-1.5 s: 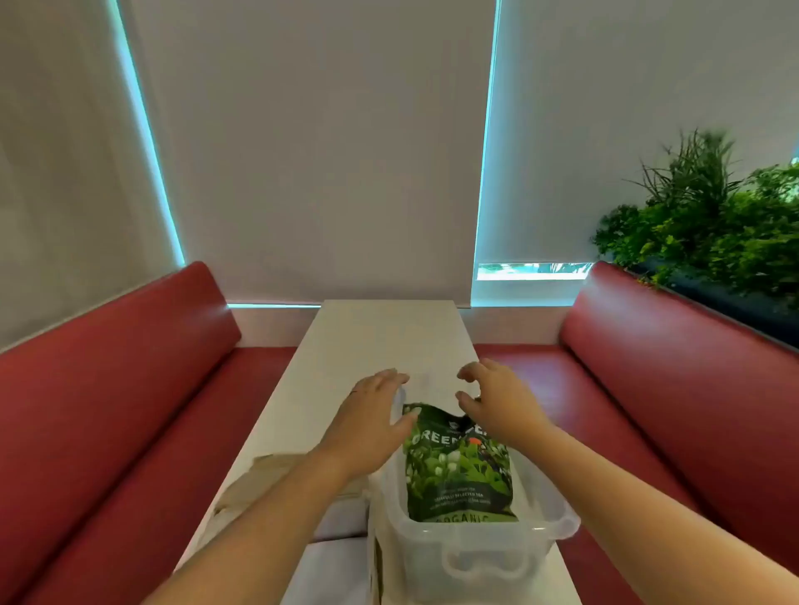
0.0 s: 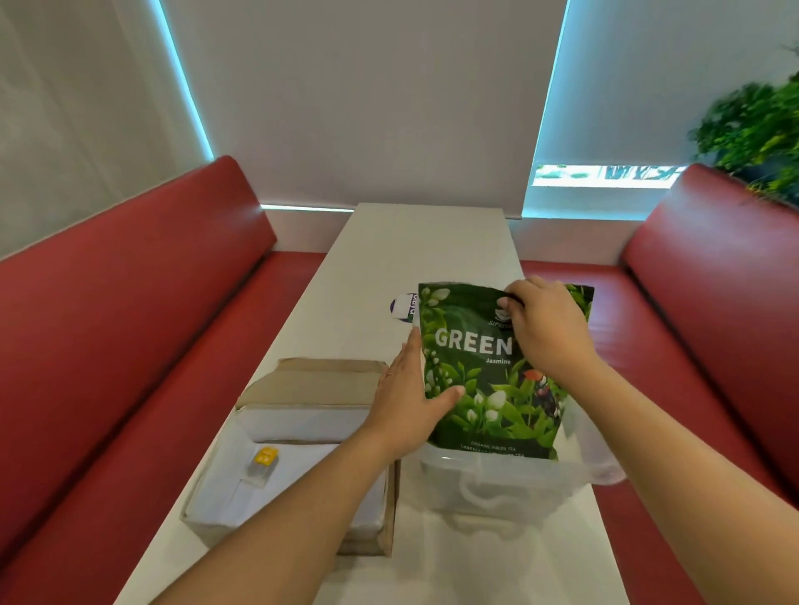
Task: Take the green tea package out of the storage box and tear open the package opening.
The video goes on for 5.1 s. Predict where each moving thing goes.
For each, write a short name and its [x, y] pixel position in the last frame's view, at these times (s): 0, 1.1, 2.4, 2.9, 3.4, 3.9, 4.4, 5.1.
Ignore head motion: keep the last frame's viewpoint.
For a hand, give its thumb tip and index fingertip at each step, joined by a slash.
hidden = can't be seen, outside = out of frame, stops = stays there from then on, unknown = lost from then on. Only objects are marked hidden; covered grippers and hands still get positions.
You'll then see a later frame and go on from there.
green tea pouch: [494, 374] outside outside outside outside outside outside outside
left hand: [471, 380]/[428, 318] [392, 464]/[409, 452] [476, 573]/outside [468, 591]/outside [464, 590]/outside [514, 576]/outside [443, 514]/[422, 549] [443, 501]/[396, 543]
right hand: [506, 293]/[506, 294] [510, 440]/[511, 424] outside outside/[488, 592] [513, 593]/[510, 560] [524, 600]/[518, 566] outside outside

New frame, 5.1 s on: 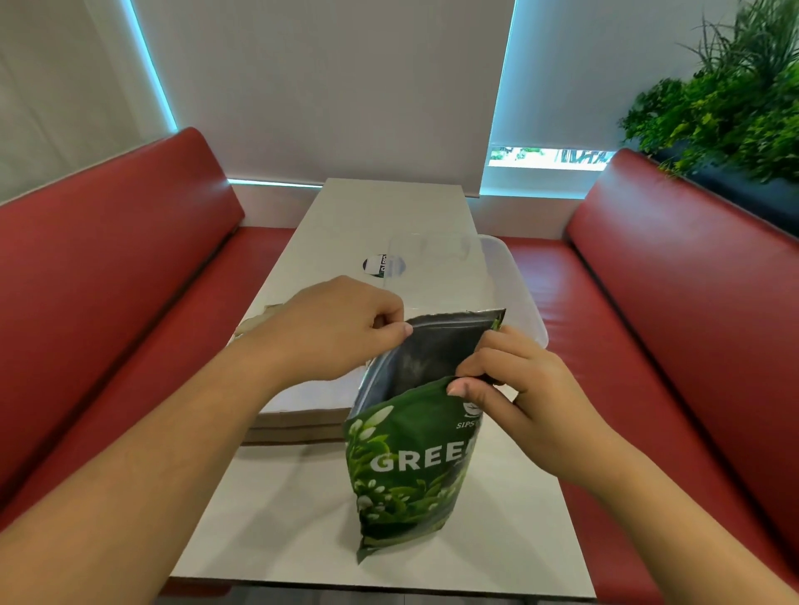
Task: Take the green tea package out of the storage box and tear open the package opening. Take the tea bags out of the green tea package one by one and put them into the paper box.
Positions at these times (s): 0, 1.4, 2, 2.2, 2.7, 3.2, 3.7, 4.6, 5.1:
green tea pouch: [416, 447] [439, 456] [413, 445] [357, 426] [197, 304] [167, 192] [229, 247] [257, 205] [287, 243]
left hand: [415, 319]/[386, 342] [374, 374]/[395, 393] [462, 402]/[439, 251] [385, 330]/[366, 328] [143, 155]/[130, 162] [80, 99]/[79, 107] [187, 246]/[184, 250] [140, 171]/[221, 199] [261, 230]/[275, 239]
right hand: [453, 376]/[453, 384] [497, 353]/[534, 394] [404, 284]/[434, 323] [360, 253]/[391, 303] [279, 337]/[290, 228] [297, 285]/[291, 306] [249, 236]/[287, 232] [285, 220]/[337, 173] [309, 237]/[353, 215]

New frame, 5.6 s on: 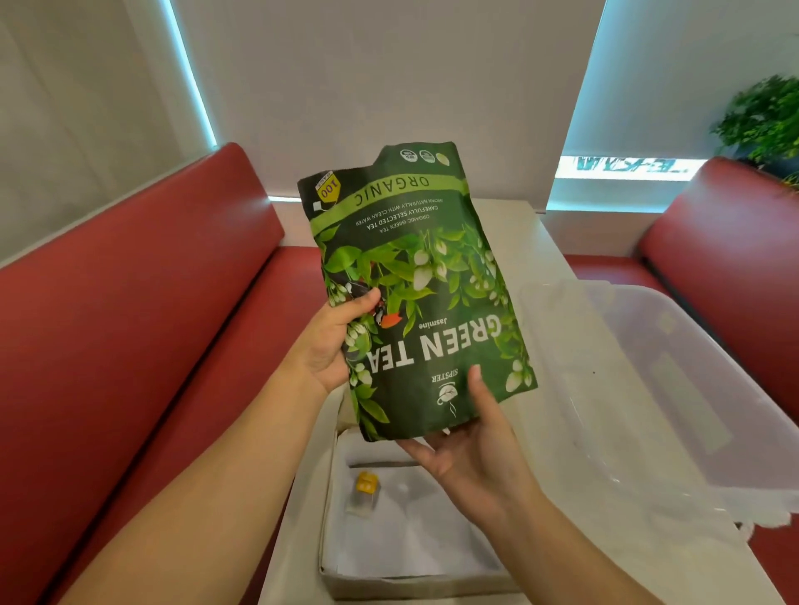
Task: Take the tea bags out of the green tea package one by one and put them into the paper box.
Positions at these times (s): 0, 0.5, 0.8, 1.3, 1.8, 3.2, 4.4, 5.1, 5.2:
green tea pouch: [416, 293] [402, 278] [407, 284] [412, 334] [417, 375] [426, 379] stops
pyramid tea bag: hidden hidden hidden hidden [436, 444] [426, 502] stops
pyramid tea bag: hidden hidden hidden hidden hidden [460, 422] [470, 554] stops
left hand: [385, 298]/[400, 284] [383, 302]/[393, 273] [390, 308]/[395, 276] [370, 307]/[380, 300] [381, 344]/[382, 348] [411, 398]/[424, 402] [382, 388]/[434, 354] [385, 392]/[435, 355] [387, 396]/[435, 354]
right hand: [465, 366]/[431, 363] [471, 359]/[423, 353] [480, 359]/[432, 353] [462, 383]/[436, 380] [424, 442]/[422, 430] [456, 428]/[459, 441] [457, 428]/[436, 388] [470, 472]/[457, 436] [452, 446]/[435, 418]

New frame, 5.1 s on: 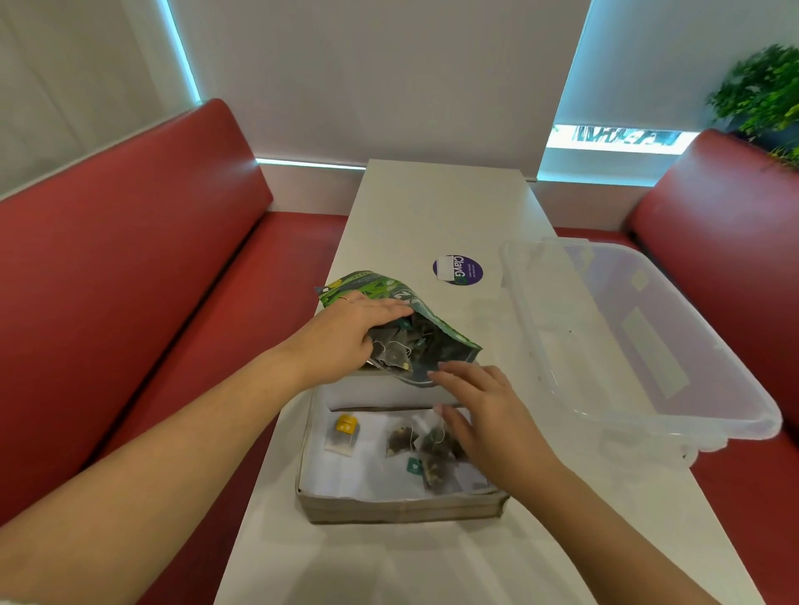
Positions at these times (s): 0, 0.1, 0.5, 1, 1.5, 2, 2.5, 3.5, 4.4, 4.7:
pyramid tea bag: hidden hidden hidden [421, 366] [383, 462] stops
pyramid tea bag: hidden hidden hidden hidden hidden hidden [400, 357] [446, 448] stops
pyramid tea bag: hidden hidden hidden hidden hidden hidden hidden hidden [393, 335] [425, 350]
left hand: [362, 333]/[412, 299] [365, 337]/[412, 298] [346, 345]/[402, 299] [351, 350]/[405, 300] [350, 349]/[404, 300] [357, 334]/[403, 282] [364, 331]/[403, 275] [365, 334]/[404, 280] [366, 322]/[401, 264] [367, 330]/[402, 271]
right hand: [441, 405]/[430, 373] [425, 383]/[410, 357] [385, 366]/[370, 351] [436, 383]/[425, 378] [428, 445]/[411, 418] [393, 366]/[374, 336] [416, 370]/[403, 362] [425, 380]/[409, 354] [406, 363]/[398, 350] [429, 378]/[419, 364]

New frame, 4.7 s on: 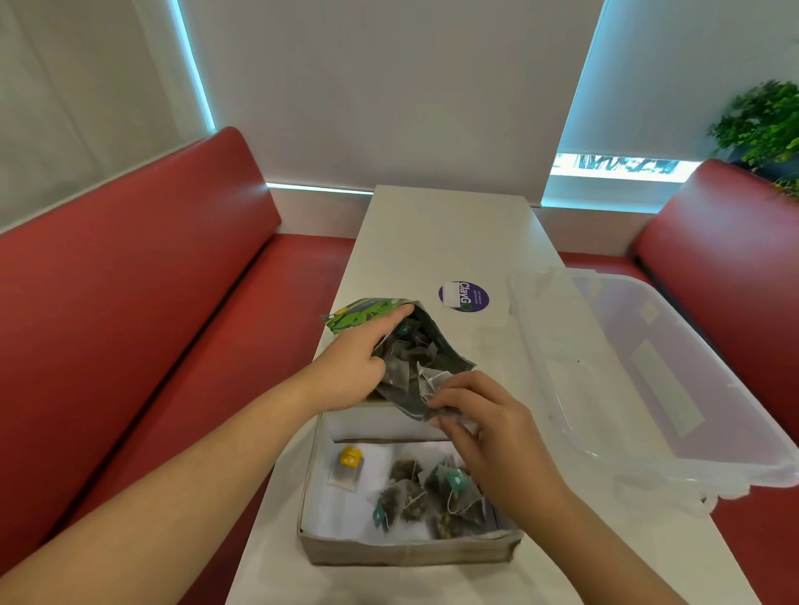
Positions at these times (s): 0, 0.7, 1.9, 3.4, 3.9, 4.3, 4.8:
pyramid tea bag: [433, 387] [381, 469] [381, 469] hidden hidden hidden hidden
pyramid tea bag: hidden hidden hidden [424, 429] [410, 502] [434, 517] [434, 517]
right hand: [437, 416]/[427, 401] [433, 463]/[417, 434] [429, 447]/[413, 437] [419, 472]/[411, 465] [410, 480]/[406, 479] [431, 453]/[418, 442] [390, 393]/[380, 374]

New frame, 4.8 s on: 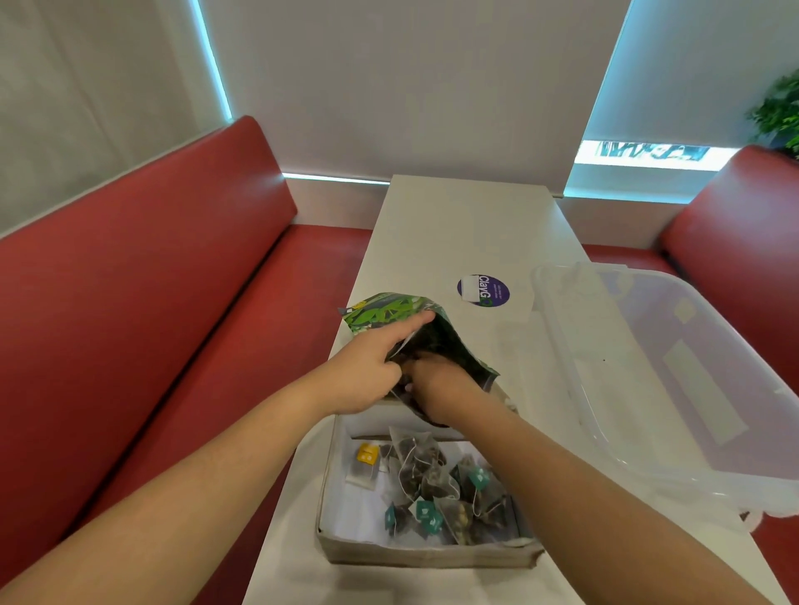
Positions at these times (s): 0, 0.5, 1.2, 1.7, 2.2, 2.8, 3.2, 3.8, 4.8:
pyramid tea bag: hidden [417, 391] [369, 505] [360, 503] stops
pyramid tea bag: hidden hidden hidden hidden hidden [411, 475] [398, 495] stops
pyramid tea bag: hidden hidden hidden hidden hidden hidden hidden [413, 379] [472, 448]
left hand: [386, 368]/[430, 311] [386, 367]/[431, 309] [386, 368]/[429, 313] [381, 368]/[431, 312] [382, 359]/[431, 304] [386, 365]/[433, 307] [379, 364]/[430, 307] [376, 352]/[421, 294] [388, 361]/[431, 304]
right hand: [409, 390]/[398, 370] [443, 415]/[427, 418] [407, 503]/[374, 496] [406, 385]/[396, 355] [408, 382]/[414, 370] [430, 449]/[409, 438] [405, 383]/[389, 345] [437, 399]/[421, 392] [485, 438]/[476, 431]

